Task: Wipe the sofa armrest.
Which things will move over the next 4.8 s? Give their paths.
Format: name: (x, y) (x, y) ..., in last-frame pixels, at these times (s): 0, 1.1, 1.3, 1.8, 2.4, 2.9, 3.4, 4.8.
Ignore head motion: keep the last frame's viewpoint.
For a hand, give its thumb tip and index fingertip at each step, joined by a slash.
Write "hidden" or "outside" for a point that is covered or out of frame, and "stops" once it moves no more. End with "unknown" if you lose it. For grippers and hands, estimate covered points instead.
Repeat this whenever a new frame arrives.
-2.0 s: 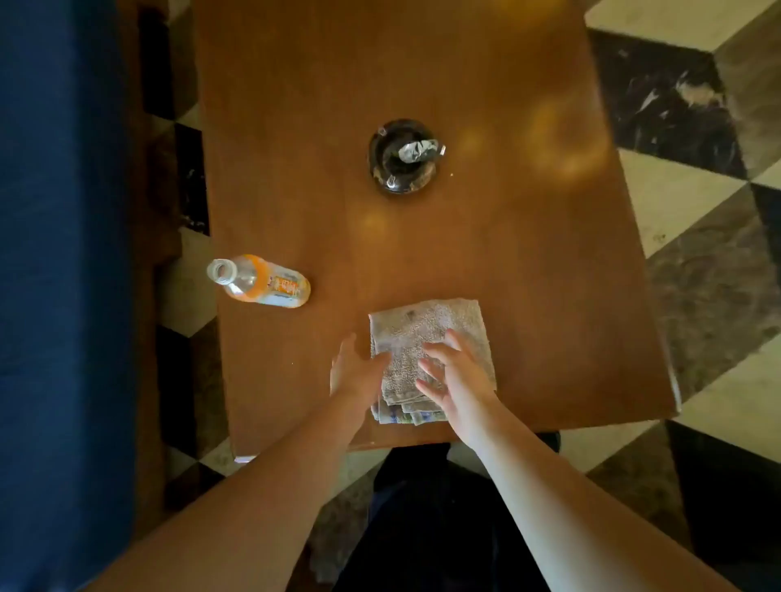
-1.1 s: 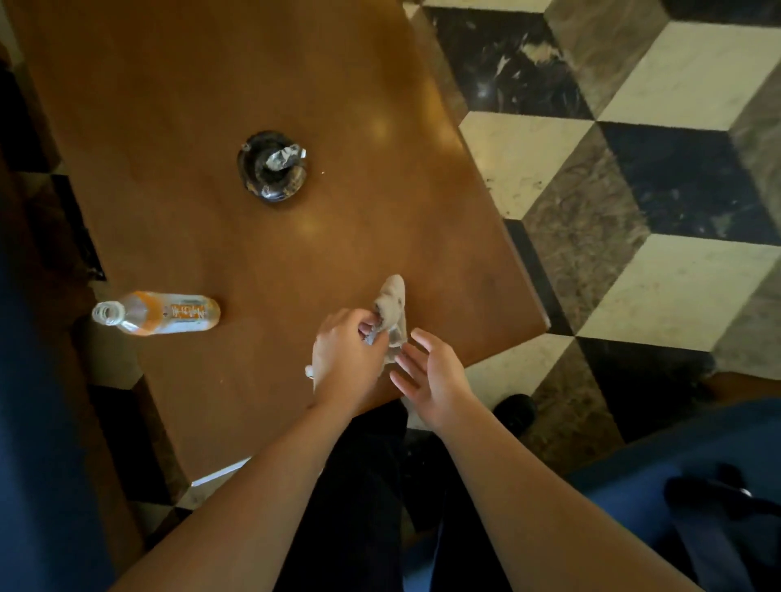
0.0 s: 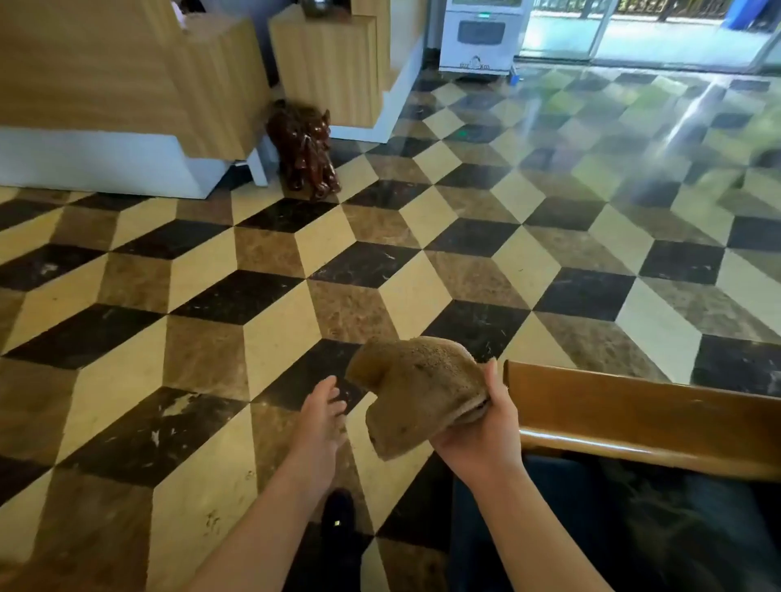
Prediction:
folded gray-brown towel: (415, 391) (508, 279) (553, 265) (629, 300) (538, 316) (569, 378) (633, 398) (641, 408)
left hand: (334, 378)/(346, 385) (514, 205)/(516, 232) (572, 195)/(565, 227) (641, 287)/(658, 291) (611, 333)/(623, 353) (602, 360)/(618, 385) (707, 395)/(734, 413) (694, 387)/(714, 415)
right hand: (478, 357)/(439, 355) (551, 274)/(537, 280) (601, 267)/(584, 268) (656, 305)/(643, 317) (533, 337)/(534, 343) (585, 380)/(571, 405) (641, 409)/(629, 430) (623, 379)/(662, 398)

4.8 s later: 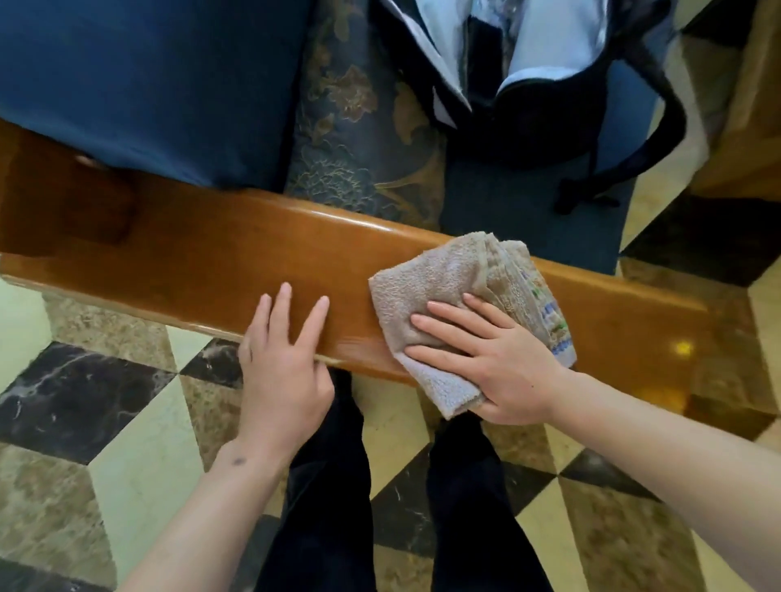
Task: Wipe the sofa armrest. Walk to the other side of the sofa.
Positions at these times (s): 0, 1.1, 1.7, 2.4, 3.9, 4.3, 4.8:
folded gray-brown towel: (470, 320) (387, 286) (218, 263) (619, 349) outside outside hidden
left hand: (316, 357)/(316, 300) (258, 318)/(236, 283) (147, 341)/(137, 284) (511, 348)/(502, 311) outside outside unknown
right hand: (448, 384)/(409, 338) (312, 317)/(336, 248) (205, 335)/(165, 308) (579, 398)/(567, 343) outside outside unknown

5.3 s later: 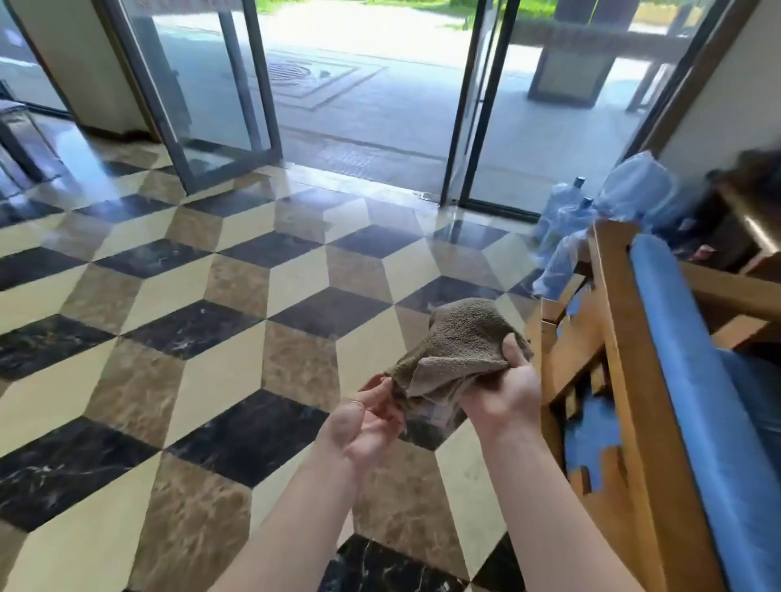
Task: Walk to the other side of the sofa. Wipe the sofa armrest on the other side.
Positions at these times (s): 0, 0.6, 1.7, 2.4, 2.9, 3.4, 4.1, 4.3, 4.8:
folded gray-brown towel: (458, 354) (459, 226) (566, 155) (664, 182) (688, 210) (700, 227) (654, 220) (646, 244) (676, 264)
left hand: (398, 392)/(393, 383) (417, 234)/(415, 229) (551, 143)/(549, 147) (669, 164)/(660, 161) (708, 200)/(702, 207) (734, 219)/(729, 214) (691, 237)/(689, 244) (686, 250)/(694, 264) (725, 271)/(737, 288)
right hand: (497, 336)/(466, 321) (487, 218)/(470, 207) (589, 149)/(580, 146) (685, 184)/(681, 181) (701, 214)/(706, 215) (709, 231)/(714, 236) (655, 221)/(646, 227) (655, 251)/(642, 255) (691, 274)/(682, 283)

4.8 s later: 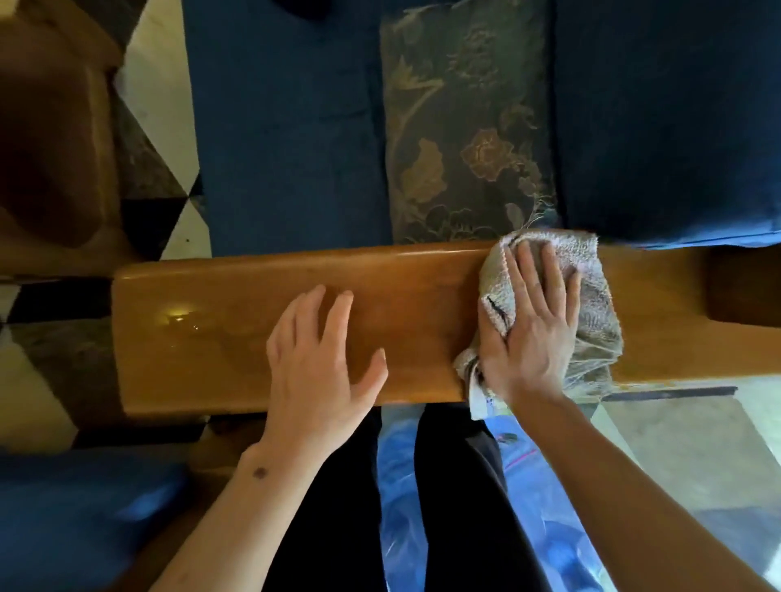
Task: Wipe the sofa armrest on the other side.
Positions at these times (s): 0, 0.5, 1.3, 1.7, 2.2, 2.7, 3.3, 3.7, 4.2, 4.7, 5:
folded gray-brown towel: (543, 317) (236, 312) (312, 335) (526, 314) (648, 323) (342, 318) (176, 355) (296, 341) (574, 306) (543, 321) (322, 319)
left hand: (386, 349)/(347, 297) (120, 378)/(92, 335) (201, 405)/(175, 354) (385, 381)/(366, 325) (461, 385)/(446, 327) (260, 387)/(229, 346) (91, 440)/(60, 397) (259, 437)/(227, 377) (450, 364)/(427, 321) (367, 360)/(349, 324) (199, 376)/(166, 341)
right hand: (488, 296)/(514, 246) (167, 306)/(195, 251) (294, 391)/(245, 353) (473, 360)/(457, 302) (584, 352)/(586, 293) (273, 333)/(290, 270) (149, 423)/(108, 366) (259, 409)/(228, 345) (517, 342)/(515, 276) (473, 366)/(484, 296) (260, 359)/(264, 290)

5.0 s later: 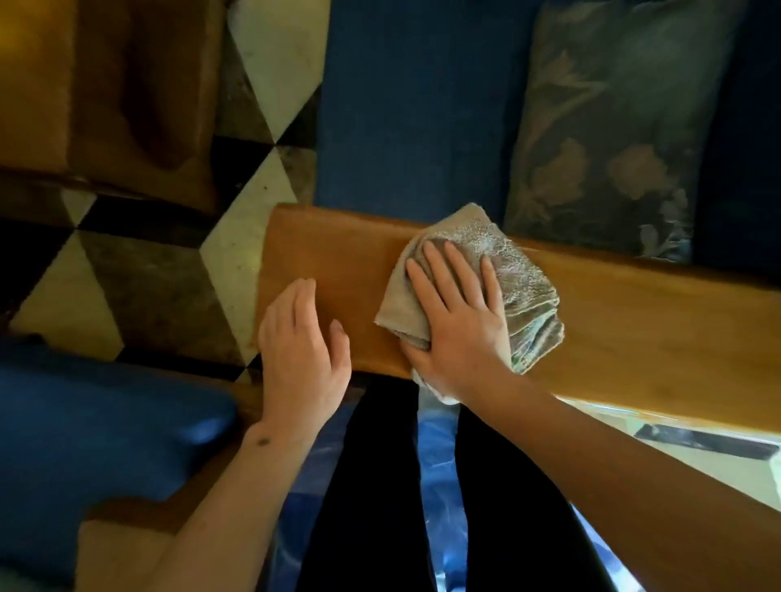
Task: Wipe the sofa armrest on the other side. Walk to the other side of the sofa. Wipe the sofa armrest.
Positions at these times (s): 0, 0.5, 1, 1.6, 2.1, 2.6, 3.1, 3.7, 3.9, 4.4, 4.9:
folded gray-brown towel: (471, 299) (333, 319) (547, 335) outside (499, 316) outside outside outside outside outside outside
left hand: (338, 326)/(313, 285) (276, 344)/(247, 301) (520, 399)/(498, 340) (579, 392)/(566, 352) (384, 393)/(458, 361) outside outside outside outside outside outside
right hand: (398, 323)/(418, 258) (305, 381)/(271, 336) (506, 390)/(485, 328) (725, 403)/(711, 345) (603, 226)/(535, 227) outside outside outside outside outside outside

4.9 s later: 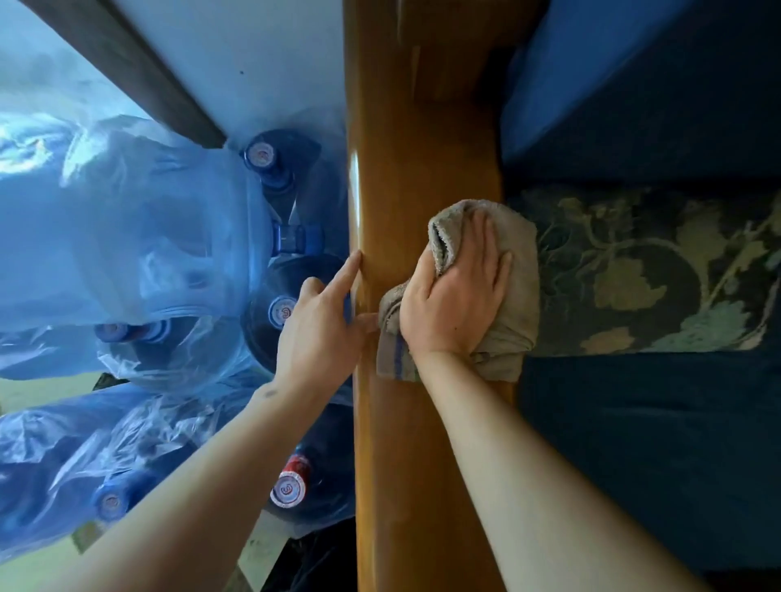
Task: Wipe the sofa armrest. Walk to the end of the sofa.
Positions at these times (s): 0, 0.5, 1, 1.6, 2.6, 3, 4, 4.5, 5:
folded gray-brown towel: (467, 293) (426, 171) (416, 352) outside (440, 253) (426, 161) outside outside hidden
left hand: (374, 305)/(349, 242) (382, 305)/(349, 239) (399, 518)/(355, 492) outside (387, 369)/(355, 277) (382, 365)/(354, 259) outside outside unknown
right hand: (439, 245)/(472, 216) (376, 160)/(375, 115) (370, 387)/(344, 338) outside/(371, 556) (389, 286)/(378, 229) (375, 191)/(359, 137) outside outside unknown

